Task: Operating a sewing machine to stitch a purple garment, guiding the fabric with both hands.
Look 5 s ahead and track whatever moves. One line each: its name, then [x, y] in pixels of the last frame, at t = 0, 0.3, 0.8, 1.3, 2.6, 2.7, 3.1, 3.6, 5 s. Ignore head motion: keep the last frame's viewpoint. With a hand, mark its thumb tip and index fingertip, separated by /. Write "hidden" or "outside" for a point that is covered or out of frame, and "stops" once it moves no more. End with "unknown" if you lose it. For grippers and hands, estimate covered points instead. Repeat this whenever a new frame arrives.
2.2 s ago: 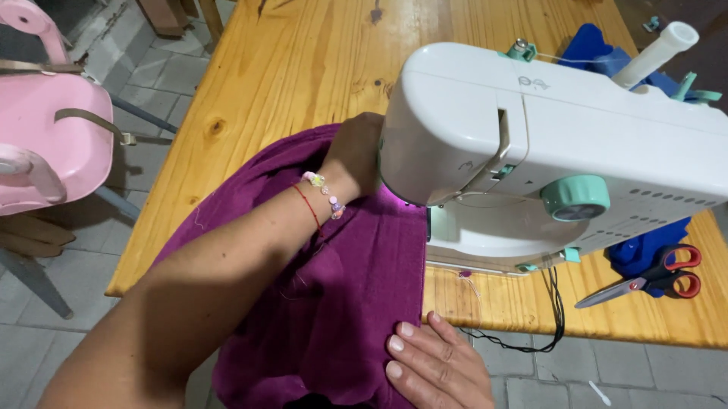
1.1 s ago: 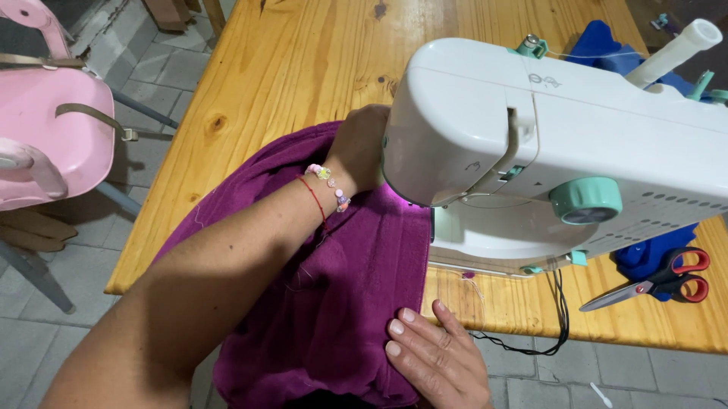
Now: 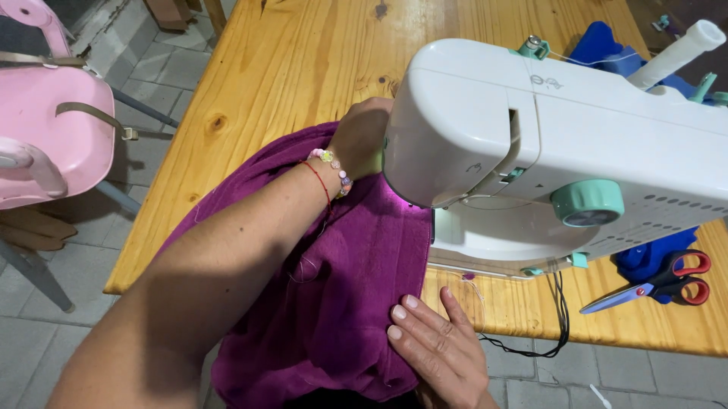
left hand: [392, 139]/[393, 142] [393, 141]/[392, 139] [402, 136]/[389, 140] [401, 137]/[387, 138] [384, 139]/[391, 139] [373, 134]/[386, 138] [400, 116]/[400, 131] [390, 144]/[380, 154] [397, 141]/[395, 146]
right hand: [418, 361]/[391, 334] [420, 359]/[393, 332] [418, 352]/[393, 324] [411, 334]/[392, 315] [410, 313]/[392, 295] [411, 313]/[393, 295] [404, 335]/[385, 307] outside/[400, 370] [413, 378]/[376, 339]

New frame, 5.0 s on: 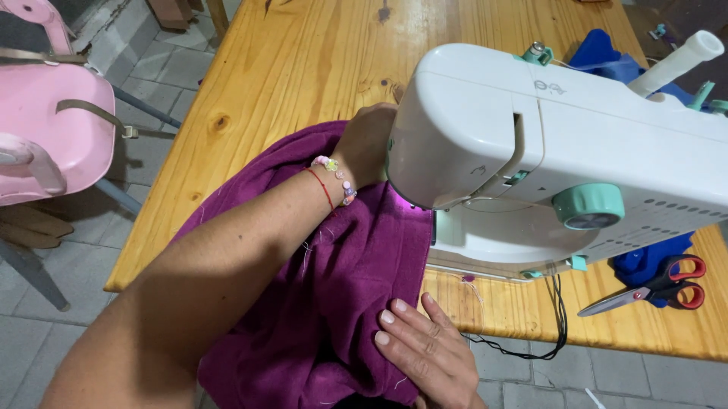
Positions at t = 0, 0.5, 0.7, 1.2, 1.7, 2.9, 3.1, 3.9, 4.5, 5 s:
purple garment: [324, 276] [326, 273] [326, 273] [327, 272] [325, 271] [322, 267] [320, 272] [291, 233] [297, 243] [304, 243]
left hand: [399, 143]/[398, 147] [398, 146]/[398, 141] [397, 139]/[395, 141] [401, 134]/[393, 142] [412, 123]/[396, 137] [402, 141]/[407, 142] [383, 136]/[396, 134] [251, 87]/[253, 72] [387, 159]/[386, 166] [393, 147]/[390, 158]
right hand: [415, 378]/[378, 339] [419, 381]/[381, 329] [413, 371]/[382, 325] [407, 351]/[380, 314] [402, 339]/[378, 307] [395, 316]/[376, 289] [385, 333]/[374, 295] outside/[398, 376] [383, 347]/[374, 340] [396, 374]/[370, 341]

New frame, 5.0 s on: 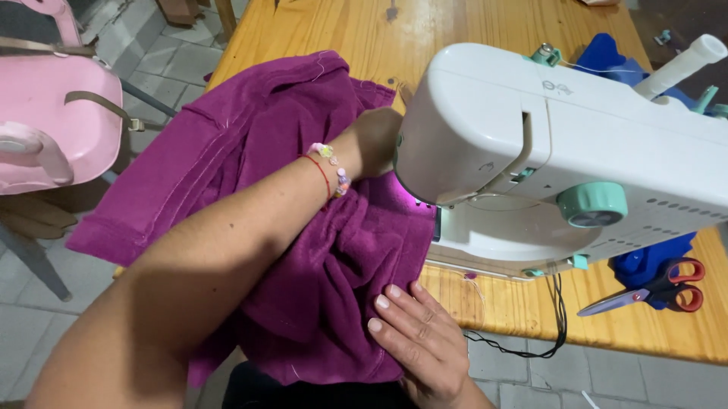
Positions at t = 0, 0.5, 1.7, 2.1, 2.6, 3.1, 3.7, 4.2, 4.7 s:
left hand: [397, 142]/[394, 153] [406, 143]/[396, 154] [404, 138]/[411, 142] [406, 137]/[406, 142] [408, 120]/[400, 139] [411, 138]/[397, 146] [413, 122]/[410, 125] [409, 133]/[402, 136] [413, 133]/[408, 142]
right hand: [399, 358]/[373, 326] [399, 342]/[373, 319] [398, 332]/[379, 304] [394, 335]/[381, 301] [392, 339]/[381, 298] [400, 326]/[382, 295] [407, 311]/[385, 287] [410, 306]/[387, 281] [415, 304]/[390, 276]

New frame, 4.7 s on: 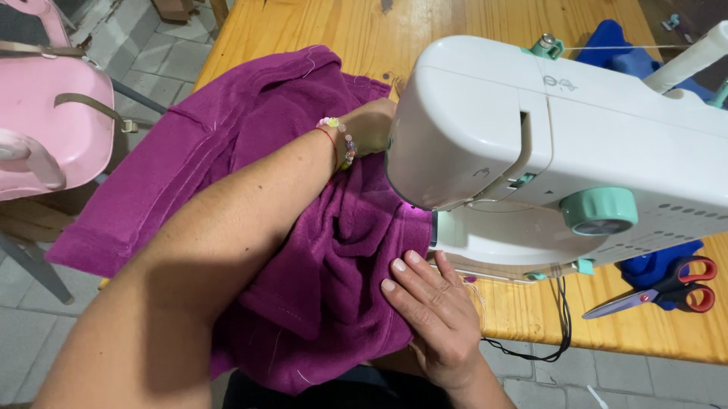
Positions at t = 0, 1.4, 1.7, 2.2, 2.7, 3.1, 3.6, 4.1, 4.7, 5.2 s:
purple garment: [305, 233] [307, 231] [307, 232] [325, 248] [321, 261] [302, 255] [315, 240] [320, 240] stops
left hand: [411, 131]/[405, 140] [403, 134]/[391, 142] [402, 134]/[389, 141] [304, 277]/[358, 195] [273, 139]/[282, 131] [381, 177]/[379, 164] [392, 141]/[388, 152] [385, 148]/[384, 158] stops
right hand: [412, 316]/[386, 286] [410, 305]/[388, 272] [397, 305]/[385, 275] [369, 352]/[345, 349] outside/[453, 403] [374, 385]/[369, 355] [384, 378]/[359, 350] [395, 376]/[371, 343] [408, 378]/[379, 336] [405, 372]/[382, 330]

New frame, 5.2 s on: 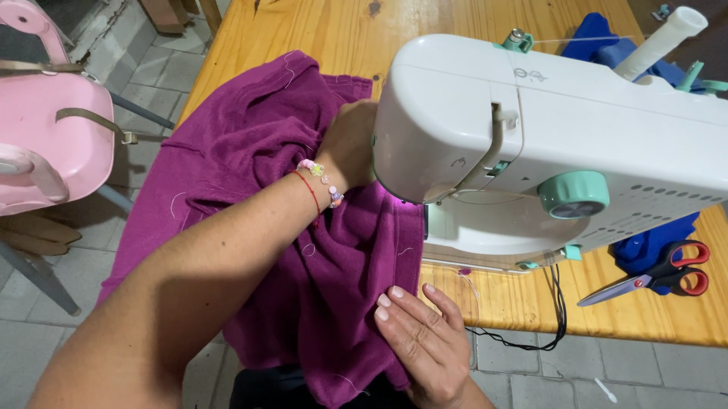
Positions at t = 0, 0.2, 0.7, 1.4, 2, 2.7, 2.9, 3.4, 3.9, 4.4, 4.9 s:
left hand: [378, 147]/[375, 152] [383, 142]/[378, 147] [391, 137]/[377, 146] [396, 122]/[385, 131] [398, 122]/[392, 131] [397, 128]/[384, 133] [389, 132]/[377, 137] [357, 171]/[348, 176] [357, 176]/[348, 182] [356, 172]/[348, 180] [357, 168]/[350, 177]
right hand: [400, 355]/[377, 317] [398, 355]/[378, 314] [397, 350]/[381, 305] [392, 346]/[380, 299] [393, 328]/[378, 290] [391, 318]/[378, 279] [394, 310]/[378, 276] [396, 300]/[379, 271] [400, 291]/[379, 265] [403, 284]/[378, 260] [404, 279]/[379, 254]

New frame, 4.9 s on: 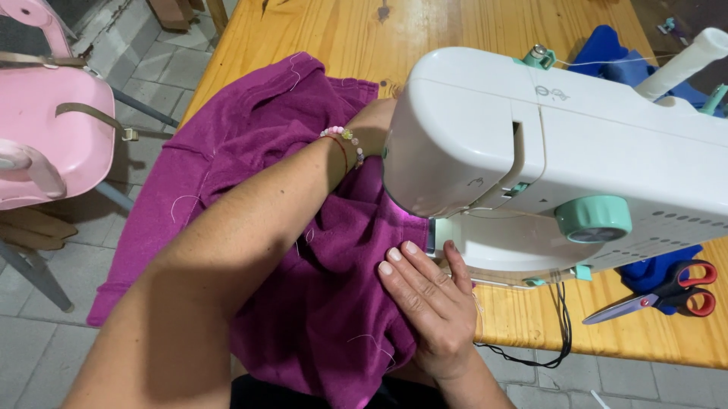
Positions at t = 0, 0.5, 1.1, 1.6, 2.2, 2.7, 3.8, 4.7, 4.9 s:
purple garment: [316, 235] [315, 234] [303, 248] [315, 273] [298, 259] [309, 243] [321, 258] stops
left hand: [360, 175]/[352, 184] [405, 111]/[392, 128] [363, 149]/[363, 162] [309, 231]/[315, 221] [334, 160]/[366, 161] [371, 157]/[374, 166] [376, 168]/[379, 172] [389, 157]/[376, 163] [396, 156]/[376, 160]
right hand: [407, 297]/[383, 270] [403, 290]/[380, 266] [380, 356]/[359, 328] outside [385, 357]/[372, 351] [391, 364]/[372, 347] [404, 369]/[387, 350] [414, 356]/[390, 336] [413, 351]/[392, 333]

